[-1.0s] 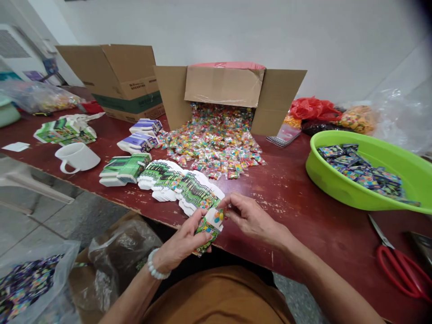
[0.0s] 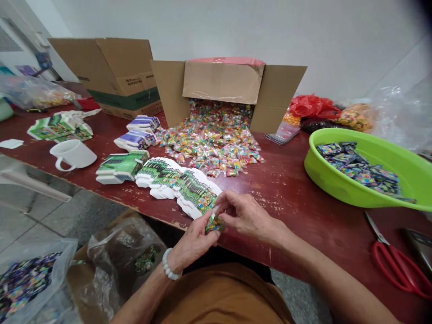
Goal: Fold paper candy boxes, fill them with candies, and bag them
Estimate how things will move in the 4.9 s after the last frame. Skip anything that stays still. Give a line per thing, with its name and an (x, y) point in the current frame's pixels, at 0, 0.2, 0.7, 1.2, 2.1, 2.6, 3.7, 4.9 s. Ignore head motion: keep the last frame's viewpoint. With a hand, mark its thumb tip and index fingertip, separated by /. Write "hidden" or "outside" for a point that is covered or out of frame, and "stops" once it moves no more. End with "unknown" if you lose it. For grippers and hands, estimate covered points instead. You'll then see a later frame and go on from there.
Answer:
green printed paper candy box: (214, 224) (212, 230) (210, 233) (212, 238) (210, 234) (206, 235) hidden hidden
green printed paper candy box: (205, 198) (205, 198) (205, 198) (205, 198) (205, 198) (205, 198) (205, 201) (207, 237)
left hand: (221, 232)/(225, 213) (223, 229)/(227, 214) (208, 209)/(223, 211) (212, 210)/(220, 208) (205, 202)/(219, 199) (210, 208)/(218, 201) (135, 229)/(129, 218) (216, 270)/(230, 243)
right hand: (225, 217)/(215, 209) (225, 215)/(216, 203) (222, 217)/(223, 201) (219, 217)/(214, 216) (215, 219)/(216, 222) (211, 224)/(211, 222) (210, 200)/(220, 190) (226, 206)/(218, 200)

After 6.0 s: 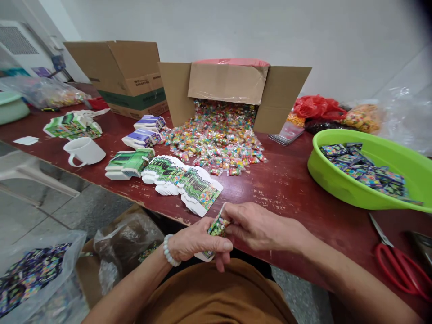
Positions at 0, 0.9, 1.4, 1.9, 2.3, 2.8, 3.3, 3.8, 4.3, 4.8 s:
green printed paper candy box: (216, 230) (216, 216) (215, 217) (216, 210) (212, 224) (212, 229) (211, 229) (213, 229) (213, 234) (170, 261)
left hand: (234, 249)/(232, 252) (223, 219)/(225, 202) (221, 215)/(221, 203) (217, 216)/(199, 191) (210, 211)/(211, 205) (213, 211)/(208, 204) (207, 200)/(224, 203) (211, 203)/(224, 201) (217, 227)/(218, 220) (176, 263)/(181, 255)
right hand: (231, 231)/(229, 231) (223, 206)/(217, 206) (223, 209)/(217, 203) (224, 205)/(227, 191) (222, 208)/(220, 208) (220, 207)/(219, 211) (218, 211)/(216, 211) (220, 211)/(221, 217) (239, 169)/(240, 164) (254, 162)/(251, 166)

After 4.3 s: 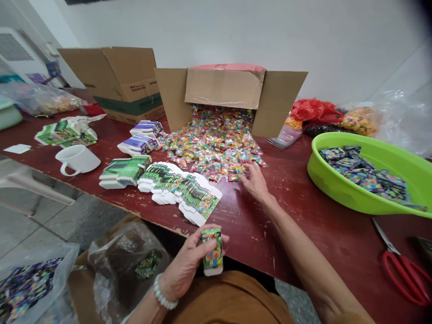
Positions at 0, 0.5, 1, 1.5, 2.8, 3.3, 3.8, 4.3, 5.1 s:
green printed paper candy box: (212, 249) (166, 281) (210, 239) (205, 248) (200, 241) (130, 262) hidden hidden hidden
green printed paper candy box: (205, 203) (205, 203) (205, 203) (205, 203) (205, 203) (205, 203) (204, 207) (207, 229) (187, 235)
small clear candy packet: hidden (255, 168) (225, 223) hidden hidden hidden hidden hidden hidden
left hand: (216, 241)/(217, 231) (172, 282)/(178, 272) (218, 243)/(223, 229) (207, 222)/(221, 225) (199, 215)/(207, 204) (123, 243)/(126, 238) (181, 217)/(175, 202) (202, 203)/(226, 225) (190, 232)/(207, 232)
right hand: (237, 175)/(238, 169) (252, 167)/(250, 172) (228, 210)/(225, 213) (216, 221)/(215, 206) (200, 258)/(190, 218) (210, 201)/(216, 183) (218, 194)/(223, 197) (222, 207)/(225, 209) (220, 195)/(220, 187)

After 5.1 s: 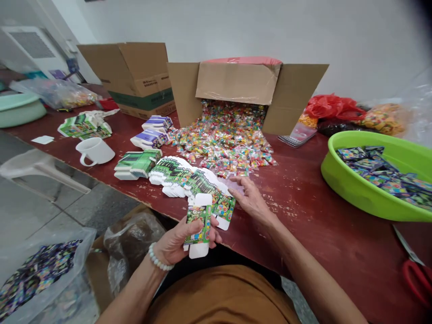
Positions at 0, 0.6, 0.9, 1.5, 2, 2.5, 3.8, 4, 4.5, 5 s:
green printed paper candy box: (198, 225) (212, 232) (220, 235) (226, 222) (227, 232) (225, 233) (217, 244) (195, 259) (194, 236) (213, 236)
small clear candy packet: hidden hidden hidden hidden hidden hidden (244, 174) (242, 174) (232, 193) (225, 206)
left hand: (200, 223)/(216, 225) (228, 244)/(224, 248) (235, 256)/(227, 251) (224, 219)/(215, 198) (222, 212)/(219, 209) (216, 206)/(230, 212) (220, 224)/(222, 219) (198, 246)/(195, 240) (199, 235)/(204, 225) (220, 232)/(225, 214)
right hand: (229, 190)/(229, 182) (228, 224)/(220, 224) (234, 239)/(215, 218) (228, 205)/(225, 203) (227, 204)/(231, 211) (228, 206)/(229, 208) (242, 180)/(239, 179) (241, 175)/(242, 171) (236, 190)/(233, 187) (228, 199)/(232, 197)

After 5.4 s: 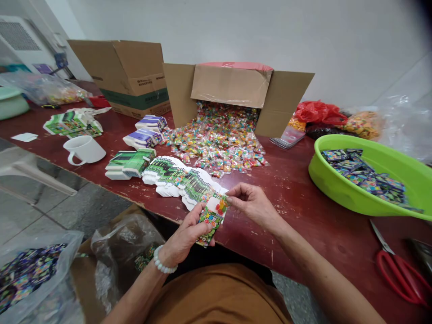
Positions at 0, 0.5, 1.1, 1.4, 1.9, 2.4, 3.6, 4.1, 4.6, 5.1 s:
green printed paper candy box: (209, 225) (210, 223) (209, 228) (209, 229) (197, 230) hidden hidden hidden hidden hidden
green printed paper candy box: (220, 199) (220, 199) (220, 199) (220, 199) (220, 199) (218, 208) (215, 221) (216, 236) (213, 223) (214, 211)
left hand: (214, 224)/(218, 209) (208, 200)/(221, 201) (207, 200)/(221, 202) (206, 200)/(221, 203) (195, 205)/(204, 201) (122, 229)/(120, 222) (216, 233)/(234, 223) (221, 238)/(228, 247) (227, 226)/(226, 225) (218, 217)/(204, 194)
right hand: (226, 199)/(229, 200) (227, 198)/(224, 193) (218, 212)/(215, 216) (215, 210)/(215, 213) (197, 250)/(195, 213) (221, 207)/(227, 193) (222, 217)/(226, 193) (230, 227)/(230, 229) (223, 218)/(221, 202) (223, 205)/(227, 193)

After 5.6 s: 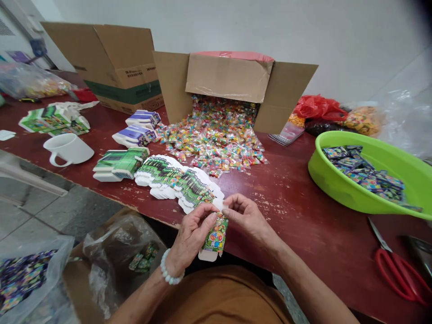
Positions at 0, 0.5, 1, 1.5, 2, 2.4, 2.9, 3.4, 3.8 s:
green printed paper candy box: (214, 235) (206, 235) (207, 236) (205, 245) (166, 285) (188, 237) (205, 232) (205, 236) (207, 237)
small clear candy packet: hidden hidden hidden hidden (229, 170) (229, 180) hidden hidden hidden
left hand: (217, 216)/(219, 214) (208, 207)/(223, 215) (205, 207)/(226, 228) (211, 228)/(214, 217) (162, 292)/(172, 272) (196, 237)/(202, 222) (202, 208)/(218, 216) (204, 209)/(219, 211) (201, 206)/(219, 204)
right hand: (224, 211)/(225, 207) (217, 222)/(215, 222) (215, 211)/(216, 213) (226, 177)/(223, 177) (231, 173)/(231, 172) (235, 175)/(233, 179) (220, 202)/(220, 199) (212, 215)/(210, 216) (210, 215)/(209, 216)

